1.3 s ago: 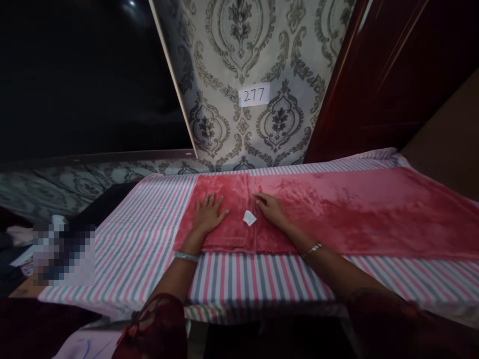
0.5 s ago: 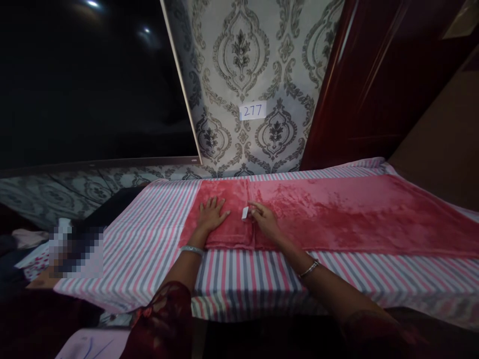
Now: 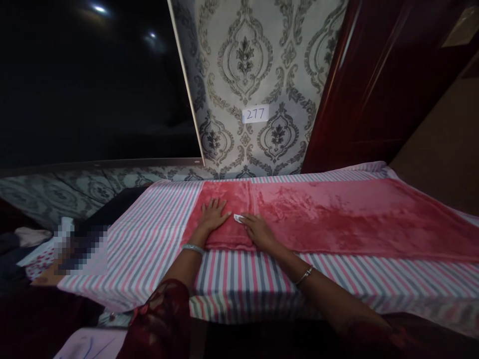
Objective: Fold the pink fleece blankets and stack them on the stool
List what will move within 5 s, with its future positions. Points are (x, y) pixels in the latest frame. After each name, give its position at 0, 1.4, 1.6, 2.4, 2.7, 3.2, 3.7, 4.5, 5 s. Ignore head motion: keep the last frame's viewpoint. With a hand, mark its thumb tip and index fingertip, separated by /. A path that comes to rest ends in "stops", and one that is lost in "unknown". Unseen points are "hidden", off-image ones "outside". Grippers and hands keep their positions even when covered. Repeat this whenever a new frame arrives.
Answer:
pink fleece blanket: (320, 215) (323, 214) (325, 214) (320, 211) (320, 211) (320, 211) (320, 211) (333, 200) (330, 200)
left hand: (230, 212)/(225, 201) (250, 248)/(252, 234) (246, 244)/(251, 235) (247, 245)/(254, 234) (245, 245)/(252, 233) (248, 231)/(250, 220) unknown
right hand: (247, 226)/(236, 219) (252, 216)/(252, 204) (250, 213)/(250, 199) (247, 215)/(243, 204) (247, 216)/(243, 204) (329, 209)/(325, 199) outside outside (474, 222)/(473, 221)

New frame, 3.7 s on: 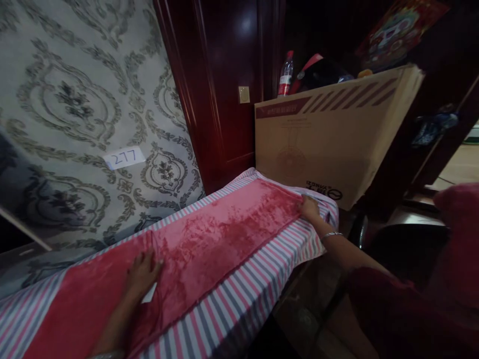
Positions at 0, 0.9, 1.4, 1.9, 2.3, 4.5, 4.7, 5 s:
pink fleece blanket: (202, 249) (212, 235) (211, 235) (211, 231) (209, 245) (189, 265) (191, 260) (189, 264)
right hand: (298, 204)/(300, 196) (300, 198)/(300, 198) (294, 198)/(294, 198) (274, 188)/(272, 189) (256, 235)/(238, 230) (222, 284)/(204, 276) stops

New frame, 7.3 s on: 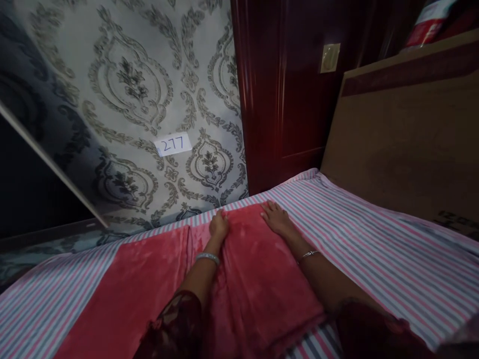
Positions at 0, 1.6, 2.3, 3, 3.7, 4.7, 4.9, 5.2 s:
pink fleece blanket: (221, 279) (207, 287) (207, 287) (207, 287) (207, 287) (200, 293) (198, 295) (192, 302)
left hand: (224, 216)/(221, 210) (248, 229)/(236, 216) (284, 298)/(268, 256) (265, 323)/(268, 291) (251, 343)/(253, 305) (240, 324)/(239, 293) (238, 320)/(236, 291) (241, 308)/(235, 281)
right hand: (261, 213)/(262, 205) (274, 210)/(272, 203) (289, 254)/(285, 235) (290, 254)/(286, 235) (261, 342)/(252, 297) (260, 344)/(245, 319) (260, 343)/(246, 318) (253, 358)/(248, 306)

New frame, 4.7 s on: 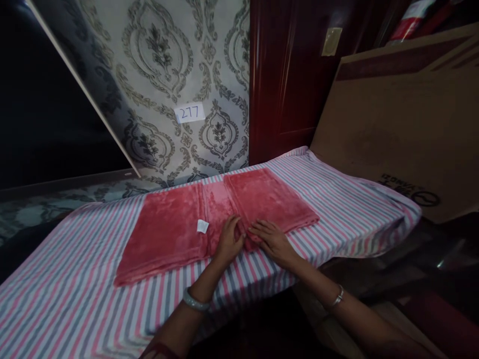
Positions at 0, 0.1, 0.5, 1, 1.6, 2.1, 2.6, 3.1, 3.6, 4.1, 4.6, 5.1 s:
left hand: (242, 234)/(241, 219) (240, 232)/(240, 218) (244, 222)/(239, 212) (232, 185)/(231, 185) (229, 173)/(223, 169) (237, 177)/(232, 167) (253, 192)/(243, 183) (255, 197)/(246, 187) (264, 225)/(255, 205) (220, 236)/(222, 222) (201, 235)/(210, 222) (189, 233)/(193, 227)
right hand: (255, 239)/(246, 230) (255, 240)/(246, 230) (249, 248)/(248, 224) (260, 241)/(244, 226) (256, 237)/(243, 226) (248, 243)/(238, 231) (270, 212)/(269, 198) (272, 212)/(271, 199) stops

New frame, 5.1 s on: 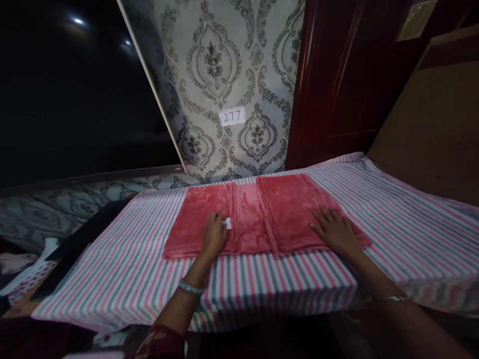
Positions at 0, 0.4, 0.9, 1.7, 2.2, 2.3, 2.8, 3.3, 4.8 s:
pink fleece blanket: (254, 215) (254, 215) (254, 215) (254, 215) (254, 215) (254, 215) (254, 215) (253, 216) (292, 210)
left hand: (222, 225)/(226, 221) (227, 226)/(229, 228) (238, 227)/(231, 225) (242, 239)/(235, 227) (243, 249)/(237, 228) (244, 250)/(238, 228) (225, 257)/(229, 240) (180, 218)/(178, 215) (314, 163)/(318, 163)
right hand: (311, 223)/(311, 209) (311, 224)/(311, 209) (311, 223)/(311, 209) (310, 223)/(310, 209) (293, 216)/(288, 204) (257, 224)/(249, 210) (226, 244)/(221, 232) (216, 260)/(219, 231) (294, 223)/(292, 211)

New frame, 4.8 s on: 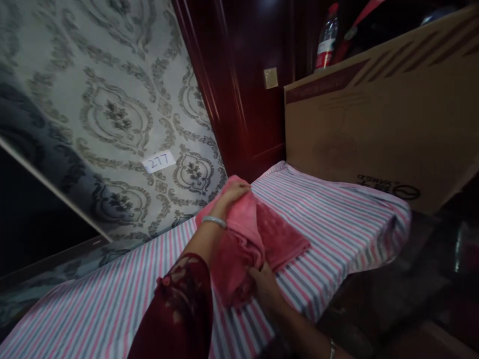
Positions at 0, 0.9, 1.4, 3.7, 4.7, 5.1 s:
pink fleece blanket: (247, 242) (246, 253) (249, 244) (212, 270) (195, 295) (198, 292)
left hand: (248, 191)/(251, 189) (240, 198)/(236, 204) (231, 206)/(229, 201) unknown

